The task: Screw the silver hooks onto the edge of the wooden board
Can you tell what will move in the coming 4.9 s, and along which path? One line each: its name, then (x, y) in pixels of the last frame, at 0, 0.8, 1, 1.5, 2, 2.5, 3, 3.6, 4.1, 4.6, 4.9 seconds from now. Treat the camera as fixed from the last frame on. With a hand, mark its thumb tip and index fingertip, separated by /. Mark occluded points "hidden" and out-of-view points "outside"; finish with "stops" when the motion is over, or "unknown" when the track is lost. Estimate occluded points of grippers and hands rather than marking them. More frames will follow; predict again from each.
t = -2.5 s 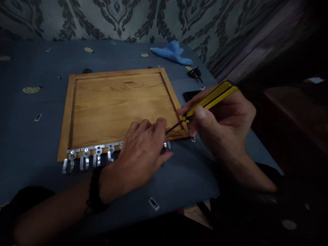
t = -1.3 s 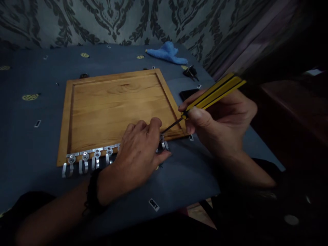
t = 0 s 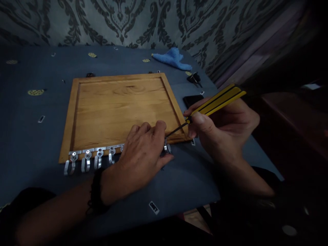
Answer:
yellow and black screwdriver: (211, 106) (207, 109) (206, 109) (206, 108) (208, 107) (206, 115) (202, 109) (202, 109) (216, 101) (204, 106) (204, 109)
right hand: (190, 114)/(195, 110) (184, 117)/(190, 117) (184, 117)/(189, 118) (186, 117)/(191, 114) (187, 115)/(191, 112) (180, 123)/(187, 123) (181, 122)/(182, 112) (180, 123)/(182, 114) (191, 109)/(194, 107) (181, 115)/(185, 112) (174, 123)/(183, 116)

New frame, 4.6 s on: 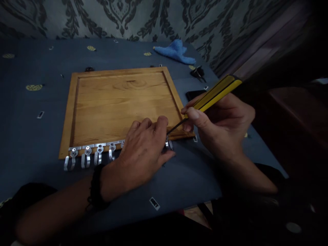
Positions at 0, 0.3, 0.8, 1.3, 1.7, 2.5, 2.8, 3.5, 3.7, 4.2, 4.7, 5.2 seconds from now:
yellow and black screwdriver: (210, 98) (209, 102) (207, 100) (204, 98) (203, 95) (209, 98) (208, 98) (207, 100) (206, 99) (209, 96) (207, 101) (207, 100)
right hand: (185, 110)/(188, 106) (176, 118)/(186, 111) (185, 115)/(185, 108) (184, 111)/(184, 101) (182, 110)/(185, 106) (184, 109)/(188, 109) (183, 111)/(187, 107) (175, 122)/(182, 114) (177, 118)/(187, 113) (175, 114)/(185, 112) (173, 122)/(182, 114) (190, 110)/(184, 104)

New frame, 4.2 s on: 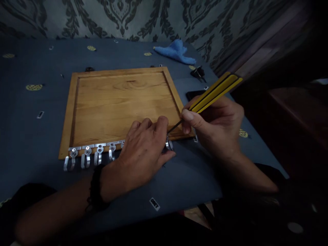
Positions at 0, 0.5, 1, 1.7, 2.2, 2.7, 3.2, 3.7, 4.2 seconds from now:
yellow and black screwdriver: (210, 96) (208, 101) (208, 100) (231, 90) (211, 99) (206, 99) (210, 100) (218, 94) (209, 98)
right hand: (176, 114)/(185, 112) (173, 122)/(182, 114) (191, 110)/(185, 104) (208, 98)/(205, 102) (191, 109)/(190, 108) (189, 114)/(186, 104) (181, 114)/(191, 112) (197, 102)/(202, 102) (185, 109)/(190, 106)

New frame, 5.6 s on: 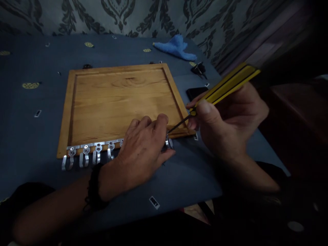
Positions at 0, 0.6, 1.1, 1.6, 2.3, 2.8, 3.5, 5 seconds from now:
yellow and black screwdriver: (219, 91) (213, 97) (213, 100) (215, 100) (213, 100) (219, 95) (210, 99) (215, 98)
right hand: (199, 102)/(209, 97) (186, 111)/(196, 109) (187, 116)/(190, 99) (187, 116)/(194, 109) (187, 115)/(197, 113) (193, 106)/(198, 102) (185, 119)/(186, 113) (179, 112)/(186, 113)

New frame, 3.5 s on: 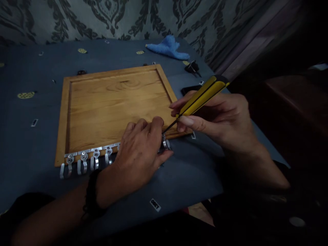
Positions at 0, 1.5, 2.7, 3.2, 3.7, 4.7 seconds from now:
yellow and black screwdriver: (199, 100) (204, 99) (202, 99) (214, 96) (203, 100) (202, 100)
right hand: (177, 120)/(177, 115) (172, 114)/(178, 115) (176, 113)/(185, 108) (191, 103)/(193, 104) (180, 109)/(182, 108) (173, 115)/(182, 112)

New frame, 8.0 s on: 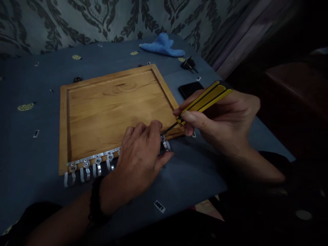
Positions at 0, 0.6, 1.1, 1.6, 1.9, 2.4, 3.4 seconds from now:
yellow and black screwdriver: (201, 103) (205, 99) (201, 106) (194, 104) (198, 104) (208, 98) (197, 104)
right hand: (176, 114)/(182, 110) (181, 106)/(182, 107) (174, 116)/(179, 113) (176, 117)/(177, 110) (171, 117)/(185, 115) (185, 105)/(191, 108) (171, 120)/(173, 113)

